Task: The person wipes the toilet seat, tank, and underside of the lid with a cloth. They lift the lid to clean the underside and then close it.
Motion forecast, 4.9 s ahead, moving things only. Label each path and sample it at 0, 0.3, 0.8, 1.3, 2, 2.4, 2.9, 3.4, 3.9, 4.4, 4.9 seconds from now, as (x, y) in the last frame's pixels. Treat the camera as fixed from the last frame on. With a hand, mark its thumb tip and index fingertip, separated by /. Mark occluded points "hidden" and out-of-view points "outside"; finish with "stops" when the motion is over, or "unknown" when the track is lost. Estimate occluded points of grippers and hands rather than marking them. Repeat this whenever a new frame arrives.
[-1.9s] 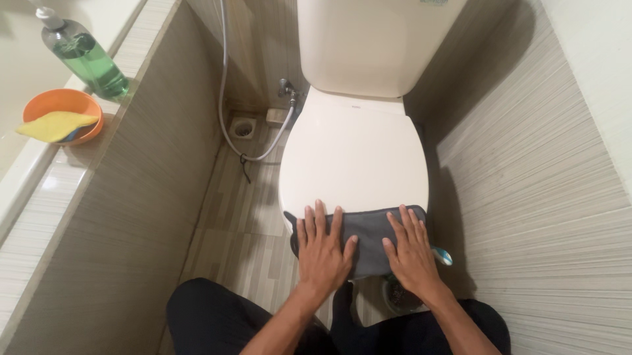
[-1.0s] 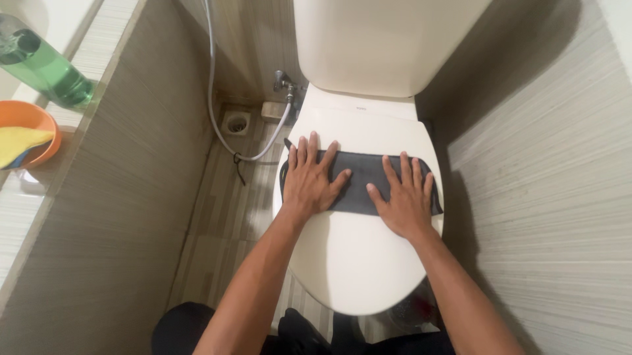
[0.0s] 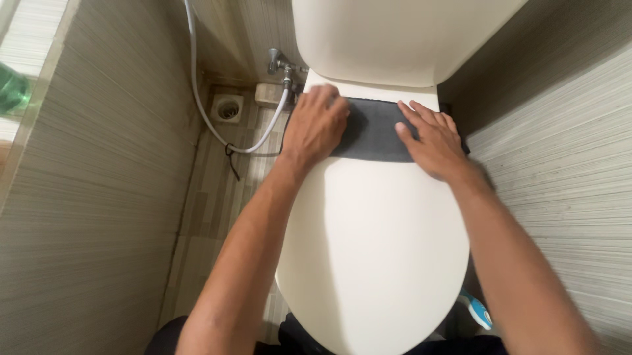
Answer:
dark gray cloth: (371, 129) (378, 130) (375, 123) (374, 147) (368, 198) (361, 235) (359, 275) (359, 316) (362, 334) (358, 339) (338, 334)
left hand: (347, 116)/(343, 100) (363, 129)/(355, 98) (353, 98)/(341, 93) (350, 146)/(332, 106) (341, 206)/(325, 158) (334, 246)/(317, 196) (330, 284)/(313, 232) (327, 326)/(303, 274) (335, 341)/(286, 307) (321, 327)/(280, 300) (292, 297)/(263, 266)
right hand: (397, 127)/(403, 102) (410, 132)/(408, 115) (414, 105)/(415, 97) (408, 154)/(424, 126) (409, 208)/(423, 176) (403, 246)/(421, 211) (400, 289)/(420, 252) (403, 333)/(426, 296) (402, 347)/(442, 323) (406, 341)/(431, 325) (427, 312)/(459, 297)

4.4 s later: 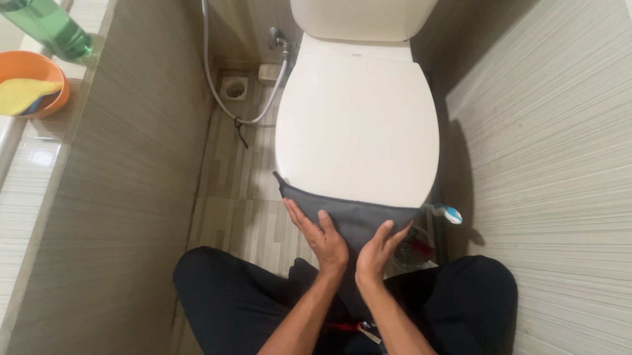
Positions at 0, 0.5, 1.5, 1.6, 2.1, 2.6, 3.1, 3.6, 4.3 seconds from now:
dark gray cloth: (352, 225) (336, 224) (302, 168) (301, 158) (307, 119) (319, 107) (353, 110) (382, 113) (401, 108)
left hand: (321, 211)/(289, 200) (298, 195)/(274, 180) (282, 110)/(275, 99) (283, 99)/(277, 88) (299, 60)/(289, 58) (324, 49)/(313, 58) (369, 60)/(356, 65) (402, 65)/(387, 67) (418, 64)/(414, 62)
right hand: (389, 221)/(411, 218) (404, 201)/(431, 192) (400, 137)/(427, 121) (399, 138)/(426, 122) (396, 139)/(424, 123) (395, 140)/(423, 124) (397, 139)/(422, 124) (402, 137)/(427, 122) (403, 134)/(418, 121)

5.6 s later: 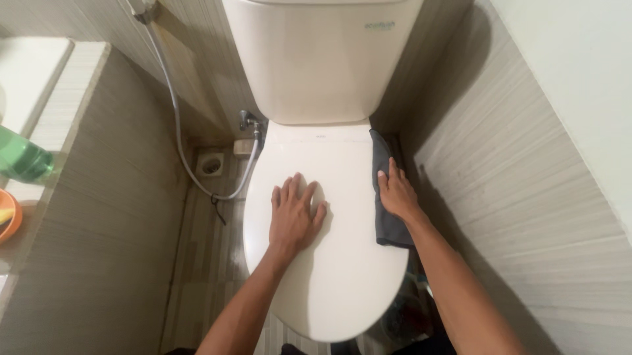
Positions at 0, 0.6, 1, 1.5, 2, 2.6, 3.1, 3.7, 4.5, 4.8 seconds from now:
dark gray cloth: (390, 192) (395, 238) (391, 262) (373, 305) (332, 315) (331, 295) (324, 301) (288, 301) (253, 247) (250, 222)
left hand: (324, 204)/(312, 184) (315, 202)/(304, 202) (321, 231)/(311, 213) (304, 259)/(298, 252) (260, 311)/(254, 294) (323, 325)/(327, 323) (300, 313)/(295, 298) (260, 292)/(259, 278) (246, 217)/(264, 216) (254, 188)/(267, 198)
right hand: (381, 172)/(394, 157) (395, 216)/(412, 203) (395, 241)/(418, 231) (391, 278)/(402, 268) (388, 309)/(352, 277) (377, 303)/(349, 288) (403, 275)/(391, 262) (392, 215)/(411, 209) (384, 215)/(406, 198) (383, 216)/(405, 199)

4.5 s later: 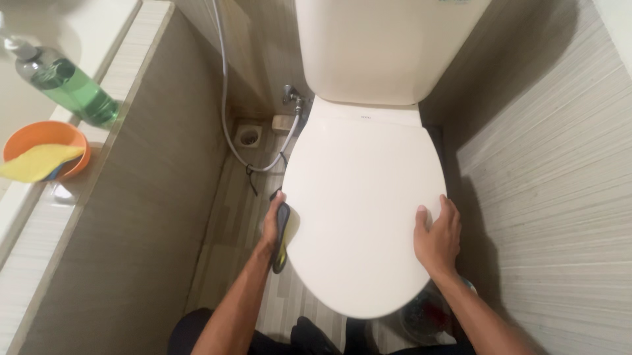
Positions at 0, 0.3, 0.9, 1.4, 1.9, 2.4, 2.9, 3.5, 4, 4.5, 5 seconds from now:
dark gray cloth: (281, 224) (281, 199) (302, 152) (333, 140) (385, 145) (418, 149) (381, 149) (345, 168) (353, 208) (361, 249) (380, 247)
left hand: (279, 194)/(294, 196) (290, 167)/(299, 179) (313, 122)/(313, 119) (358, 127)/(348, 117) (416, 136)/(399, 131) (454, 158)/(439, 143) (402, 145)/(389, 120) (371, 172)/(356, 144) (380, 221)/(363, 187) (385, 264)/(369, 232) (316, 222)/(306, 206)
right hand: (419, 210)/(445, 196) (418, 212)/(443, 198) (417, 213)/(443, 200) (415, 214)/(441, 201) (414, 213)/(440, 198) (416, 212)/(440, 200) (424, 212)/(440, 200) (425, 212)/(442, 200) (429, 212)/(444, 199) (429, 227)/(430, 218) (368, 281)/(380, 258)

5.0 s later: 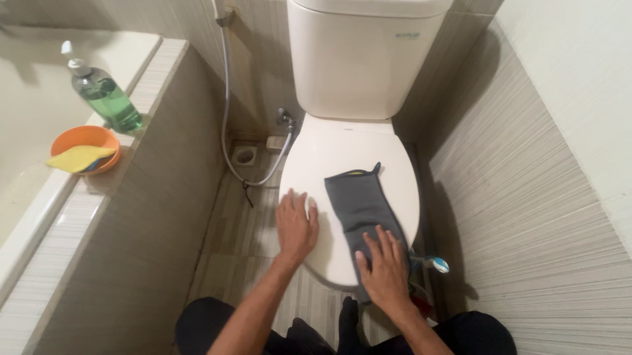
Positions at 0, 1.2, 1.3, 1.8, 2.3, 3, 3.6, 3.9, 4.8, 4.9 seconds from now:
dark gray cloth: (367, 225) (401, 153) (397, 146) (378, 132) (348, 128) (319, 124) (353, 134) (359, 140) (360, 190) (359, 196)
left hand: (313, 205)/(304, 193) (327, 206)/(312, 191) (326, 207)/(311, 193) (326, 208)/(312, 194) (326, 208)/(312, 193) (323, 207)/(309, 195) (324, 205)/(309, 191) (325, 204)/(310, 190) (321, 208)/(313, 193) (319, 208)/(313, 195)
right hand: (358, 253)/(368, 235) (395, 150)/(413, 142) (392, 143)/(408, 135) (367, 125)/(375, 127) (340, 122)/(344, 123) (312, 120)/(315, 125) (346, 129)/(347, 124) (347, 146)/(354, 129) (346, 216)/(359, 191) (346, 223)/(358, 198)

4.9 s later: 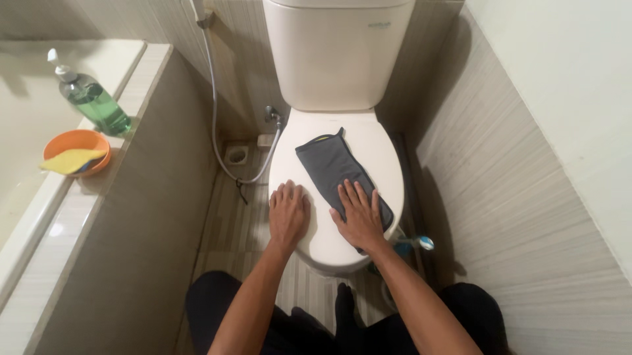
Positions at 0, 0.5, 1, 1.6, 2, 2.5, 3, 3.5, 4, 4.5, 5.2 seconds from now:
dark gray cloth: (344, 183) (331, 208) (323, 226) (323, 221) (324, 192) (342, 126) (348, 65) (343, 17) outside outside (288, 15)
white toilet lid: (337, 193) (337, 193) (337, 193) (336, 185) (336, 174) (333, 125) (336, 86) (336, 65) (338, 55) (339, 49) (340, 48)
left hand: (305, 198)/(299, 187) (350, 223)/(338, 203) (342, 267)/(330, 226) (326, 258)/(332, 230) (325, 210)/(330, 202) (327, 123)/(333, 113) (324, 55)/(333, 44) (328, 11)/outside outside outside (278, 16)/(278, 2)
right hand: (333, 211)/(343, 186) (336, 254)/(339, 224) (386, 232)/(391, 216) (396, 218)/(392, 212) (386, 195)/(385, 190) (386, 122)/(377, 117) (390, 51)/(385, 58) (385, 2)/(385, 19) outside outside outside

